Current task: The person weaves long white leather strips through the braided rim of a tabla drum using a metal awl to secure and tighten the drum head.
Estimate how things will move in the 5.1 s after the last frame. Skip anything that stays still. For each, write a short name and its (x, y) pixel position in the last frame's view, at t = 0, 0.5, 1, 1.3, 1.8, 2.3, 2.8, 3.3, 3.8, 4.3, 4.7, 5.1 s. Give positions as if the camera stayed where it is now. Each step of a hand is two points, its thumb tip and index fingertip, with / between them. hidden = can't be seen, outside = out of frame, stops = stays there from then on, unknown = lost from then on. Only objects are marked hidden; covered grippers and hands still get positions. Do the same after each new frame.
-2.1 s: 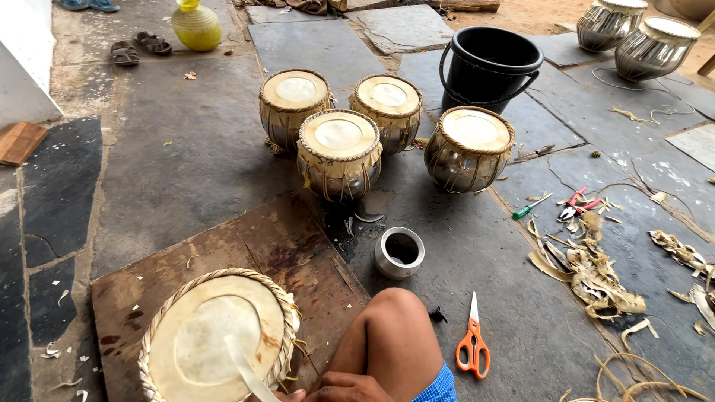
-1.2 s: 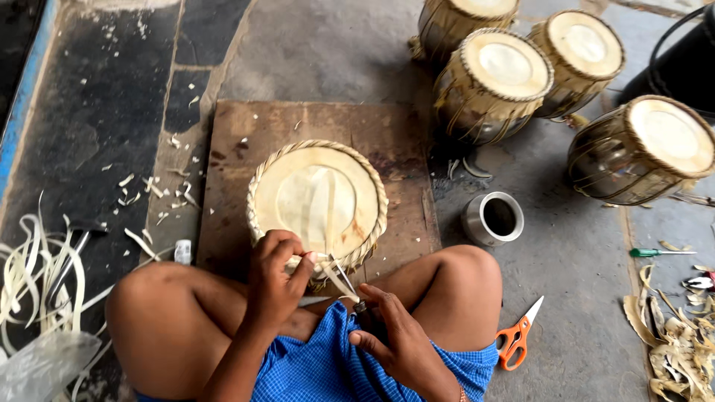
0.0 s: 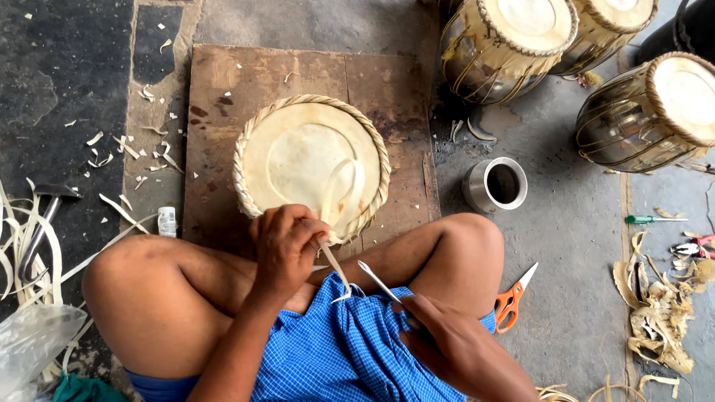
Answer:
tabla drum with braided rim: (312, 170) (321, 180) (321, 175) (320, 171) (318, 171) (322, 169) (314, 166) (322, 181) (315, 165) (311, 156) stops
metal awl with wooden handle: (402, 306) (336, 315) (340, 305) (340, 305) (340, 305) (340, 305) (334, 307) (375, 259) (369, 197) (369, 190) (357, 194) (346, 187)
long white leather strip: (341, 173) (337, 198) (394, 299) (412, 333) (415, 331) (411, 339) (405, 298) (324, 34) (343, 41) (349, 41) (358, 57) (360, 79)
short white leather strip: (337, 270) (331, 277) (334, 280) (332, 277) (328, 280) (330, 282) (325, 265) (293, 102) (310, 81) (320, 77) (319, 76) (322, 84)
left hand: (329, 236)/(326, 231) (325, 245)/(323, 235) (323, 246)/(322, 232) (320, 257)/(320, 229) (311, 248)/(318, 226) (312, 250)/(326, 239) (315, 236)/(317, 226) (328, 132)/(305, 145) (325, 131)/(311, 139) (325, 131)/(317, 130) (327, 121)/(318, 126) (330, 134)/(324, 134)
right hand: (397, 327)/(395, 302) (348, 312)/(335, 292) (409, 324)/(419, 326) (456, 290)/(439, 302) (355, 274)/(355, 295) (347, 266)/(345, 288) (362, 302)/(352, 288) (377, 296)/(380, 259) (378, 223)/(379, 189) (384, 204)/(380, 183) (365, 207)/(361, 186) (341, 210)/(357, 177)

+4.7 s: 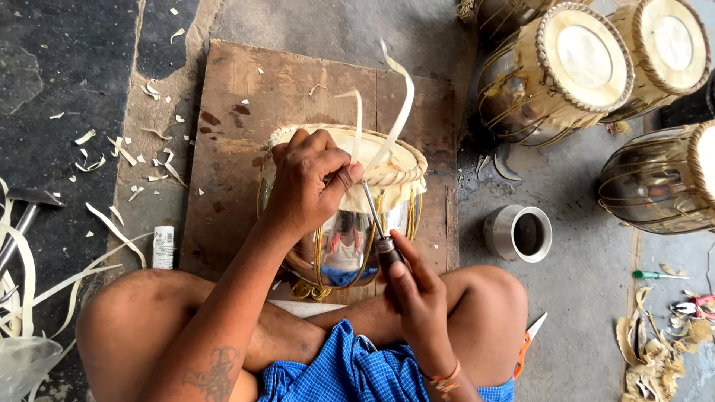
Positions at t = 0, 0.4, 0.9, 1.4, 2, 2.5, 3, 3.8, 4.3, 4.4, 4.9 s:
tabla drum with braided rim: (344, 201) (345, 207) (386, 251) (393, 260) (396, 253) (398, 249) (395, 251) (403, 254) stops
metal awl with wooden handle: (384, 243) (378, 242) (411, 337) stops
long white leather strip: (407, 100) (407, 127) (492, 214) (495, 200) (488, 203) (487, 232) (497, 194) (503, 253) (489, 251) (483, 256) (483, 254)
short white leather strip: (359, 117) (363, 128) (387, 215) (411, 298) (395, 278) (400, 271) (401, 280) (398, 276) stops
left hand: (363, 169)/(351, 171) (367, 187)/(359, 184) (408, 290)/(408, 287) (409, 284)/(392, 280) (412, 298)/(397, 278) (409, 286)/(389, 284) (411, 293)/(391, 290) (414, 289)/(401, 287) (412, 281)/(393, 288) (415, 285)/(396, 289) (416, 288)/(399, 290)
right hand: (396, 264)/(389, 235) (372, 271)/(393, 235) (432, 290)/(406, 303) (425, 319)/(407, 303) (414, 311)/(410, 276) (430, 301)/(431, 287) (422, 301)/(422, 288) (411, 317)/(425, 281) stops

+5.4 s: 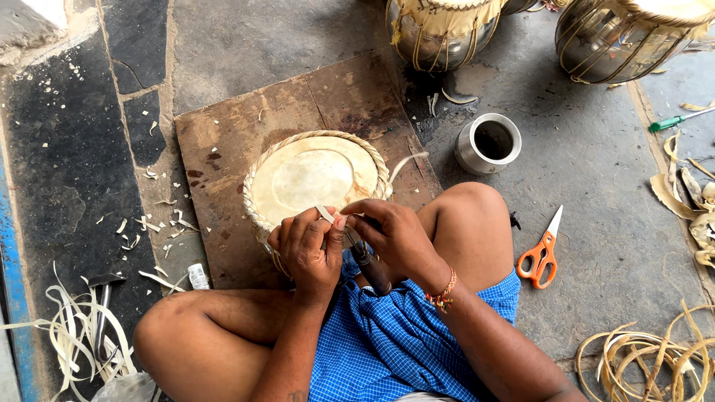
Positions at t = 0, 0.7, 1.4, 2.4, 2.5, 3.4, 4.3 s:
tabla drum with braided rim: (316, 193) (316, 193) (306, 185) (305, 195) (304, 195) (308, 204) (299, 193)
metal awl with wooden handle: (364, 257) (364, 257) (341, 209) (361, 304) (361, 304) (370, 319) (370, 223)
long white leather strip: (400, 165) (394, 176) (429, 179) (452, 194) (452, 189) (423, 213) (295, 108)
left hand: (343, 218)/(335, 228) (347, 229)/(337, 231) (309, 164)/(300, 160) (335, 214)/(326, 202) (329, 212)/(325, 200) (329, 187)/(319, 185) (312, 169)/(311, 175)
right hand: (352, 221)/(348, 209) (354, 217)/(356, 208) (341, 226)/(342, 194) (346, 227)/(352, 222) (353, 231)/(362, 229) (386, 317)/(371, 300) (392, 257)/(380, 211)

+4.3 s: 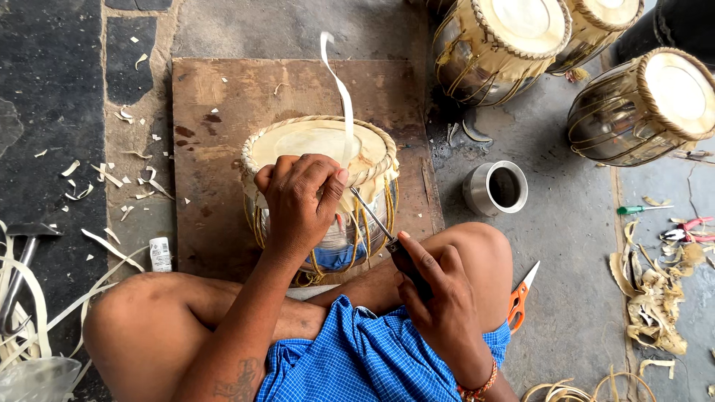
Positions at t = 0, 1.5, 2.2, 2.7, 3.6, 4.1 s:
tabla drum with braided rim: (321, 192) (323, 197) (340, 202) (335, 207) (320, 204) (320, 203)
metal awl with wooden handle: (394, 246) (361, 250) (361, 282) stops
long white leather strip: (344, 98) (328, 111) (417, 321) (481, 262) (309, 184) (315, 186)
left hand: (345, 171)/(338, 176) (354, 189)/(336, 185) (359, 243)/(364, 236) (349, 226)/(332, 219) (345, 235)/(341, 229) (349, 238)/(343, 230)
right hand: (403, 283)/(405, 234) (355, 282)/(359, 229) (377, 262)/(366, 269) (534, 323)/(515, 322) (368, 229)/(376, 204) (368, 236)/(367, 222)

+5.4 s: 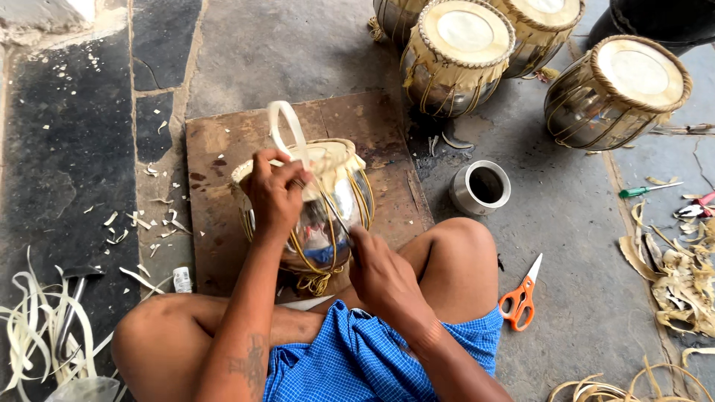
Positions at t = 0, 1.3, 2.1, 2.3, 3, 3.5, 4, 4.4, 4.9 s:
tabla drum with braided rim: (306, 207) (323, 215) (314, 195) (319, 217) (347, 213) (333, 225) (326, 219) (317, 225) (309, 221)
metal awl with wooden handle: (351, 238) (364, 331) (364, 331) (364, 331) (373, 338) (512, 318) (539, 212) (485, 202) (367, 213)
long white leather strip: (285, 112) (378, 301) (382, 294) (398, 319) (342, 327) (419, 315) (330, 373) stops
left hand: (307, 176)/(302, 170) (344, 235)/(330, 225) (337, 223)/(336, 218) (341, 225)/(335, 214) (351, 261)/(348, 244) (333, 297)/(329, 282) (337, 293)/(332, 274) (318, 258)/(319, 250) (315, 273)/(317, 253)
right hand: (342, 275)/(342, 243) (390, 274)/(397, 268) (362, 255)/(371, 253) (359, 271)/(368, 267) (394, 358)/(376, 327) (507, 330)/(483, 316) (547, 226)/(556, 216) (489, 205)/(504, 184) (425, 186)/(430, 171)

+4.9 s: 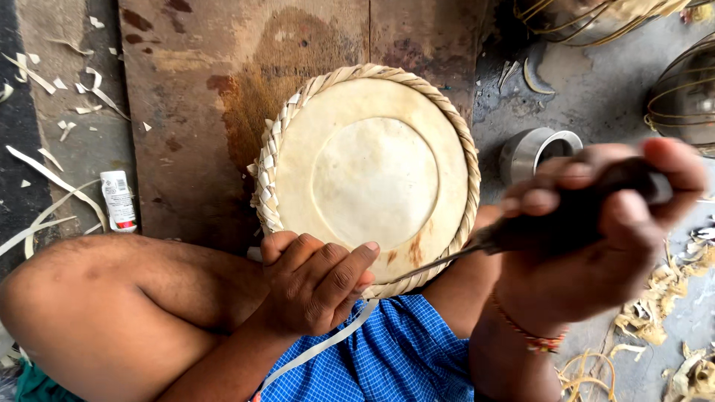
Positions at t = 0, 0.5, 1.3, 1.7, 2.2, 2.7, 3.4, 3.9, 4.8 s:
tabla drum with braided rim: (368, 182) (370, 181) (376, 178) (385, 198) stops
metal awl with wooden handle: (508, 234) (428, 222) (406, 275) (406, 321) (406, 321) (406, 321) (406, 321) (396, 291) (390, 286)
short white leather strip: hidden hidden hidden (337, 311) (346, 308) (352, 303) (350, 287) (350, 274) (346, 278)
left hand: (371, 275)/(374, 241) (366, 257)/(377, 227) (361, 241)/(361, 226) (326, 296)/(325, 276) (360, 269)/(354, 276) (362, 279)/(353, 280) (370, 288)/(352, 289) (363, 281)/(348, 281) (354, 278)/(340, 281)
right hand: (619, 208)/(631, 177) (491, 147)/(453, 134) (428, 149)/(397, 149) (365, 315)/(362, 301) (349, 318)/(346, 322) (352, 309)/(349, 305) (380, 305)/(389, 286) (386, 169)/(406, 118) (396, 154)/(389, 140)

